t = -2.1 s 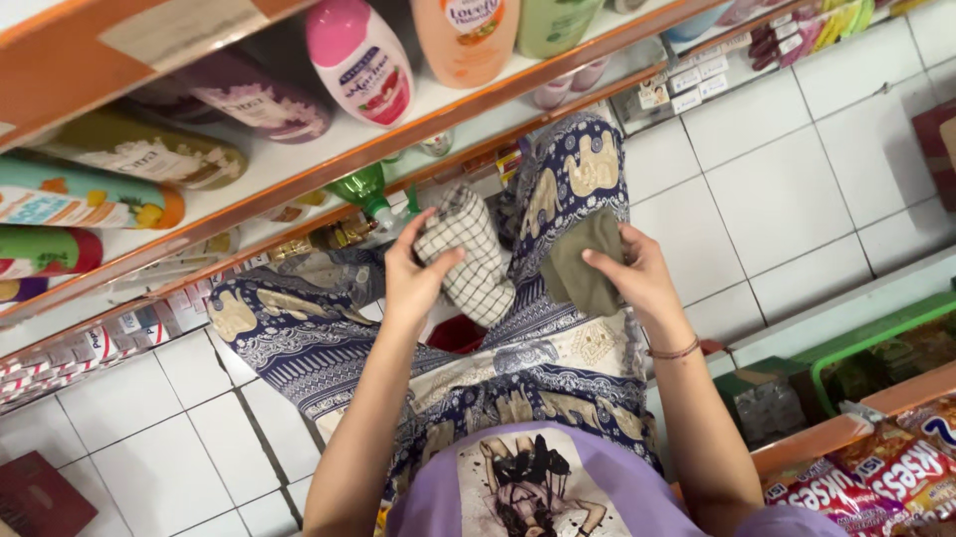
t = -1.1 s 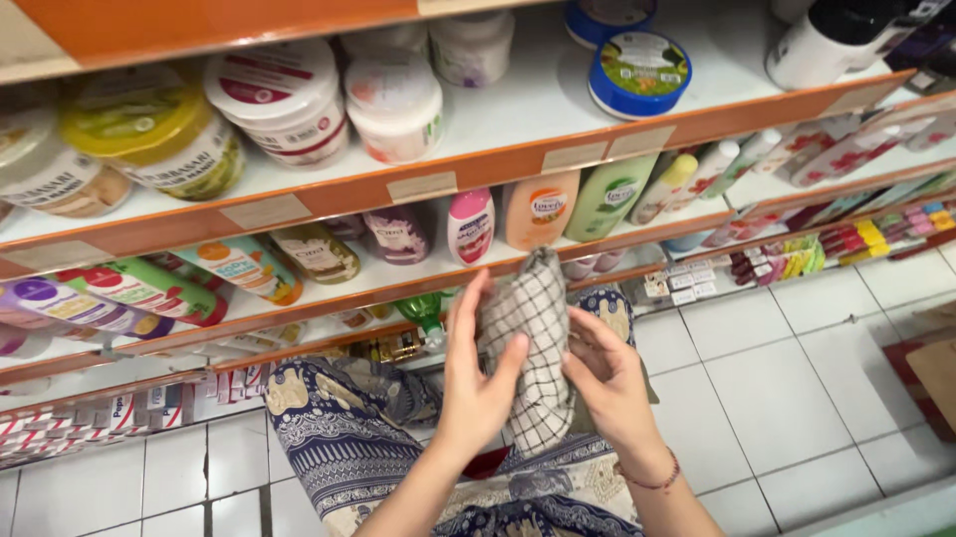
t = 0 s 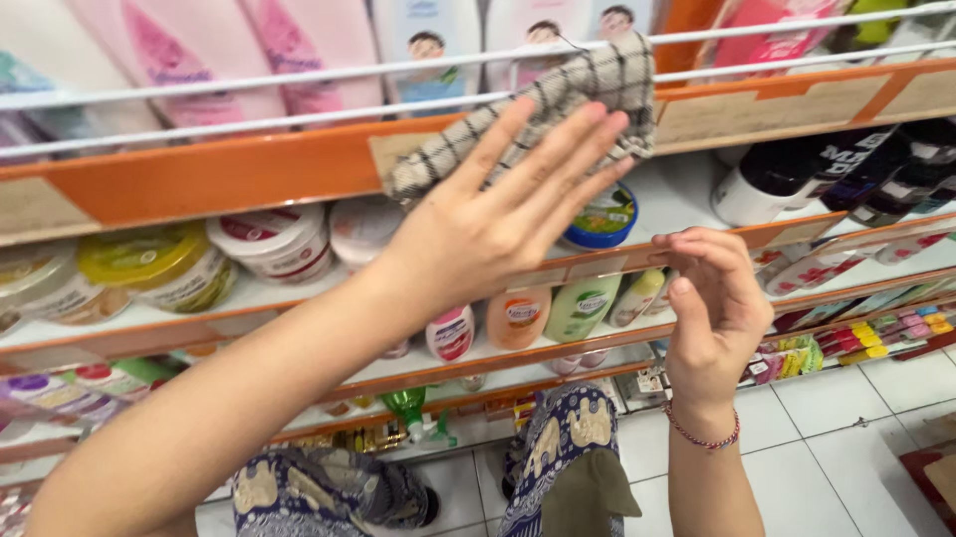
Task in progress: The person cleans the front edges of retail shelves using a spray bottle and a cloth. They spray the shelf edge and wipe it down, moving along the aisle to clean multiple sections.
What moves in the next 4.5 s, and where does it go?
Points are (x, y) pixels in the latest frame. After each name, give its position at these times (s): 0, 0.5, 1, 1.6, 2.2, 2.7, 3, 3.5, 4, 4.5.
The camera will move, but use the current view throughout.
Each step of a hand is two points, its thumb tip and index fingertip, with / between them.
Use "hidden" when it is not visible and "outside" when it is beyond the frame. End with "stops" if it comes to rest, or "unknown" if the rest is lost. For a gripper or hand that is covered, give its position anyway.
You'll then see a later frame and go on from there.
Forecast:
checkered cloth: (530, 116) (741, 106) (869, 101) (662, 118) (131, 242) outside outside outside outside outside
left hand: (556, 206)/(608, 144) (767, 208)/(830, 124) (872, 187)/(918, 133) (669, 209)/(743, 136) (225, 299)/(240, 226) outside outside outside outside outside
right hand: (674, 277)/(675, 251) (785, 261)/(791, 232) (849, 266)/(854, 246) (712, 240)/(723, 220) (331, 304)/(301, 296) (87, 345)/outside (47, 332)/outside outside outside outside

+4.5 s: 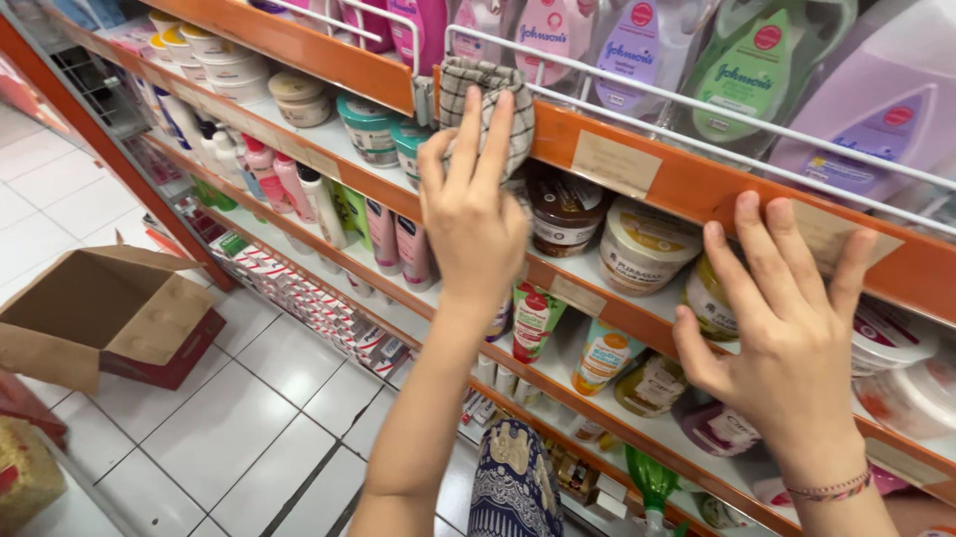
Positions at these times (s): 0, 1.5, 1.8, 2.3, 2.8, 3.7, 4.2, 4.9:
checkered cloth: (485, 112) (544, 122) (640, 178) (889, 280) (598, 163) (630, 336) (491, 244) (525, 266)
left hand: (493, 189)/(504, 97) (538, 195)/(552, 108) (619, 227)/(693, 179) (931, 367)/outside (570, 201)/(620, 138) (640, 361)/(676, 334) (479, 291)/(482, 226) (515, 311)/(525, 250)
right hand: (683, 305)/(712, 228) (713, 315)/(720, 245) (804, 340)/(792, 307) outside (934, 425)/(934, 413) (732, 425)/(732, 398) (688, 398)/(707, 350) (686, 395)/(696, 347)

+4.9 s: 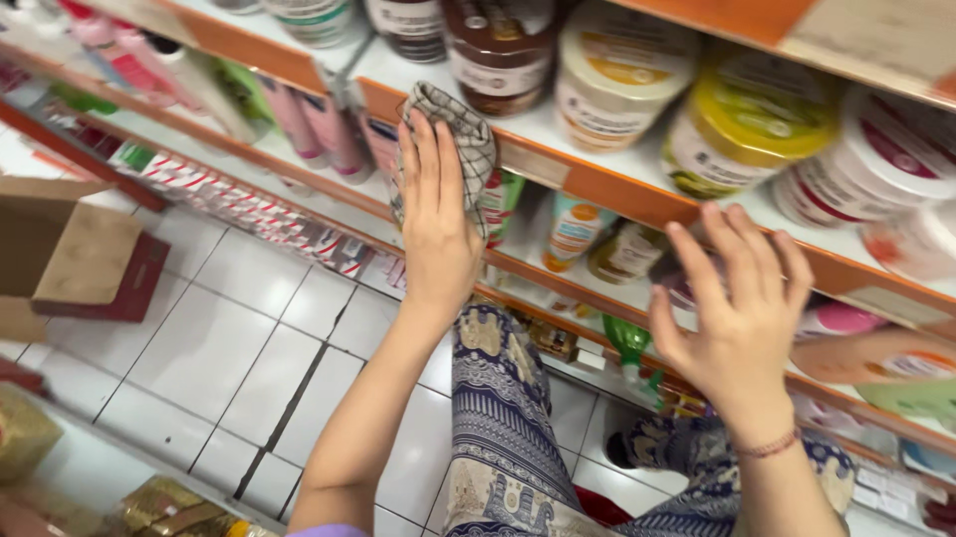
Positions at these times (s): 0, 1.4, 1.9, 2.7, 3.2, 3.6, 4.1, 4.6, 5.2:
checkered cloth: (451, 149) outside outside outside outside (845, 364) (699, 341) (805, 382) outside
left hand: (452, 210)/(444, 128) outside outside outside outside (812, 393)/(894, 383) (698, 370)/(739, 359) (814, 415)/(864, 406) outside
right hand: (664, 281)/(675, 223) outside outside outside outside outside outside outside outside

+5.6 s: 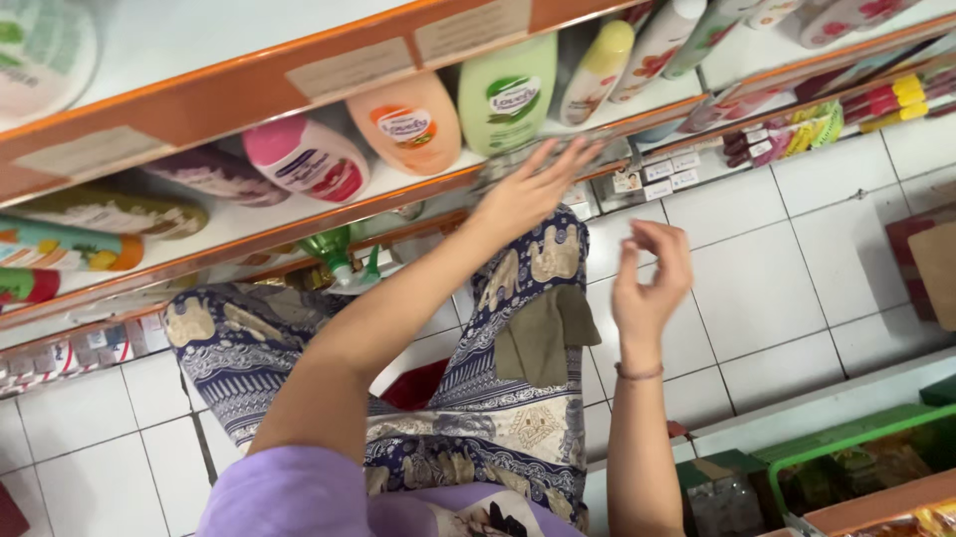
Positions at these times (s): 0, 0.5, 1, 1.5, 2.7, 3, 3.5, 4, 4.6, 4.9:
checkered cloth: (538, 164) (322, 237) (343, 243) (443, 227) (637, 170) (586, 180) (466, 213) (313, 251) (95, 316) (15, 334)
left hand: (545, 187)/(576, 149) (340, 252)/(355, 212) (359, 273)/(357, 222) (463, 231)/(467, 187) (681, 168)/(695, 126) (633, 179)/(640, 136) (501, 213)/(501, 170) (354, 251)/(344, 214) (131, 314)/(109, 282) (50, 328)/(26, 301)
right hand: (630, 240)/(633, 224) (464, 234)/(463, 170) (481, 249)/(471, 191) (505, 246)/(507, 195) (655, 265)/(673, 239) (654, 264)/(671, 238) (567, 252)/(572, 223) (412, 281)/(399, 254) (220, 333)/(191, 314) (194, 339)/(164, 323)

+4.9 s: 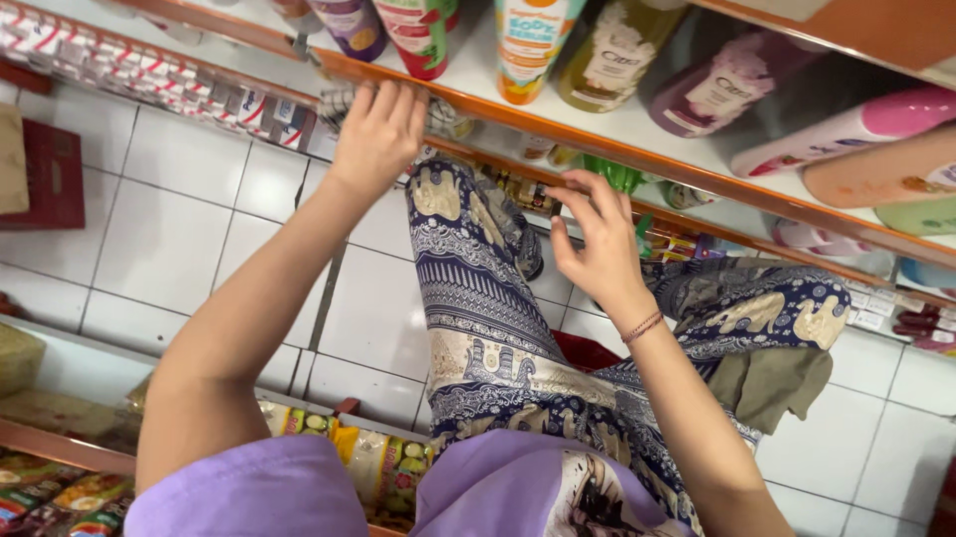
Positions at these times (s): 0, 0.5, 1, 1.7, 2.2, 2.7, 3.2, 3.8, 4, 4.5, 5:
checkered cloth: (385, 109) (318, 95) (385, 209) (809, 401) (788, 394) (801, 410) outside outside hidden hidden hidden
olive green cloth: (771, 383) (771, 383) (771, 383) (771, 383) (771, 383) (771, 383) (885, 347) outside outside hidden hidden
green spray bottle: (615, 179) (615, 179) (615, 179) (615, 179) (617, 182) (620, 217) (691, 378) (951, 316) outside hidden hidden
left hand: (411, 122)/(415, 85) (346, 102)/(341, 67) (376, 198)/(348, 152) (640, 288)/(665, 234) (622, 237)/(633, 222) (598, 283)/(625, 264) (703, 382)/(690, 363) outside/(954, 359) outside unknown
right hand: (559, 225)/(552, 195) (541, 224)/(531, 196) (525, 240)/(522, 203) (804, 392)/(817, 370) (793, 393)/(818, 380) (796, 406)/(827, 390) outside outside unknown

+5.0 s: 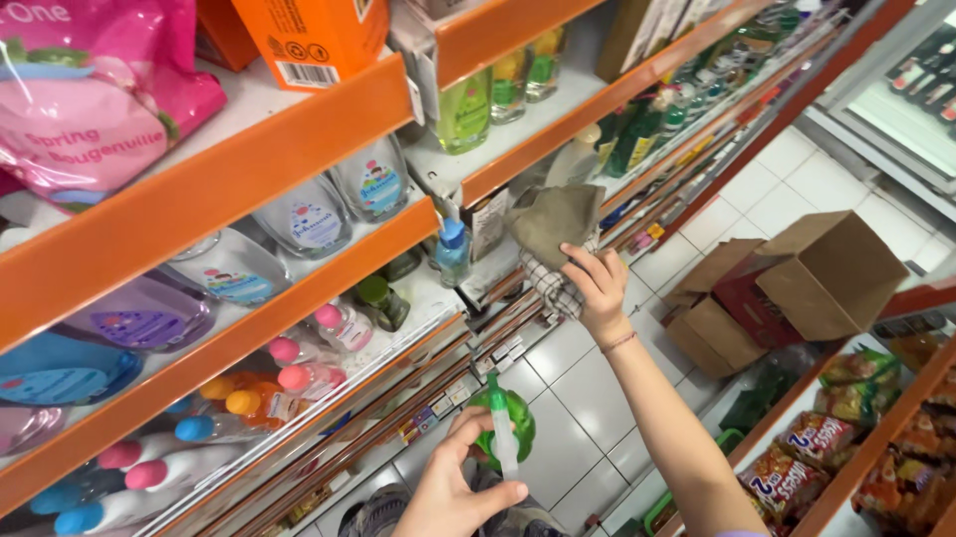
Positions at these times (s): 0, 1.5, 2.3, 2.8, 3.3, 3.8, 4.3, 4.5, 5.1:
checkered cloth: (553, 283) (549, 266) (575, 364) (575, 364) (575, 364) hidden hidden hidden hidden
olive green cloth: (556, 221) (529, 217) (545, 339) (545, 339) (545, 339) hidden hidden hidden hidden
green spray bottle: (500, 428) (488, 409) (509, 381) (479, 316) (227, 466) outside hidden outside outside
left hand: (521, 490)/(515, 424) (521, 461)/(498, 404) (613, 488)/(412, 307) (545, 237)/(396, 225) outside unknown
right hand: (570, 276)/(568, 263) (557, 291)/(561, 234) (508, 475)/(511, 331) (430, 455)/(457, 286) outside/(228, 407) outside unknown

